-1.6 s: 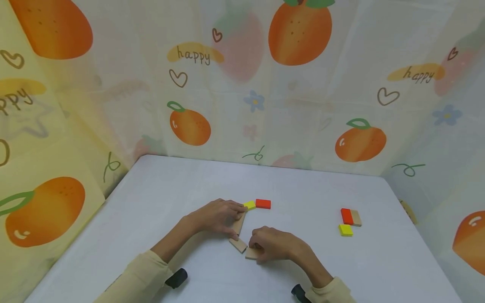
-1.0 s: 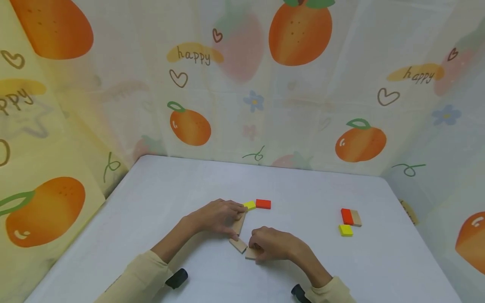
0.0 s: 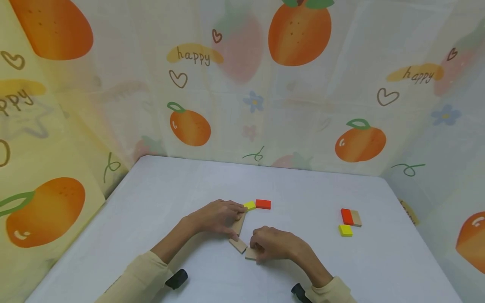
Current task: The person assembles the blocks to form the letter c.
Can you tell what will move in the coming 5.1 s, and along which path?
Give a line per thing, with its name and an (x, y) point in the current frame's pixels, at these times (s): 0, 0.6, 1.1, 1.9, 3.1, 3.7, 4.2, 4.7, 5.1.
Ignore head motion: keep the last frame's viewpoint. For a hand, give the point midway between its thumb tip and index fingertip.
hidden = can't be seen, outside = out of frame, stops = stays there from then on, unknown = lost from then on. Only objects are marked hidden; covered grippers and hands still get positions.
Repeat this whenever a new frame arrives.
right hand: (250, 256) (249, 255) (249, 255) (252, 250) (284, 226) (296, 214) (307, 208) (316, 205) (323, 204)

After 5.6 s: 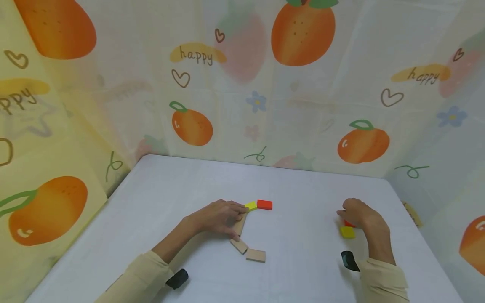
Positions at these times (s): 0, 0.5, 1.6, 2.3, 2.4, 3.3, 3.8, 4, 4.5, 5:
red rectangular block: (349, 223) hidden (335, 216) (330, 212) (330, 212) (315, 209) (302, 207) (296, 207) (285, 208) (280, 207)

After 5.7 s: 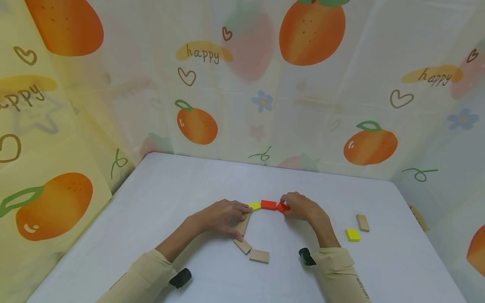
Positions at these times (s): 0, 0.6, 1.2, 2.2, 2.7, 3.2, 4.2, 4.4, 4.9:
right hand: (278, 210) (278, 208) (277, 209) (290, 206) (303, 205) (319, 205) (351, 215) stops

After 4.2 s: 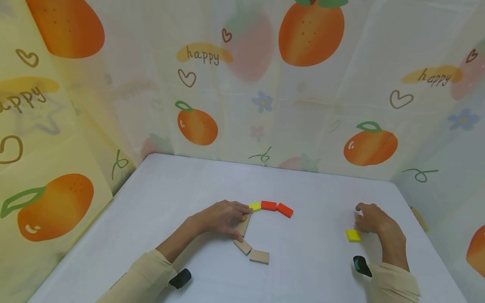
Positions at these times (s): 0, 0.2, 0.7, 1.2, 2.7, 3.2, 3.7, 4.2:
plain wooden block: (360, 219) (360, 219) (360, 218) (357, 215) (324, 221) (298, 247) (280, 257) (277, 257)
right hand: (351, 216) (352, 217) (351, 219) (347, 211) (317, 223) (292, 246) (274, 259) (270, 259)

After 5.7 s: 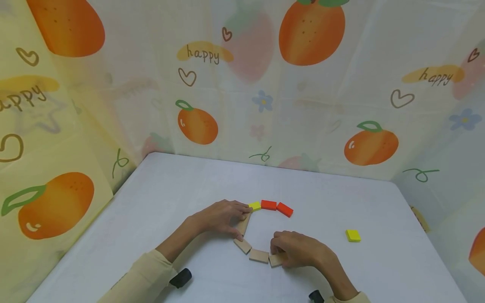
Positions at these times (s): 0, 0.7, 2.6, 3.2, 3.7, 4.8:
yellow square block: (353, 236) (353, 236) (348, 236) (340, 236) (324, 239) (292, 250)
right hand: (272, 260) (273, 257) (340, 238) (332, 237) (315, 240) (285, 253)

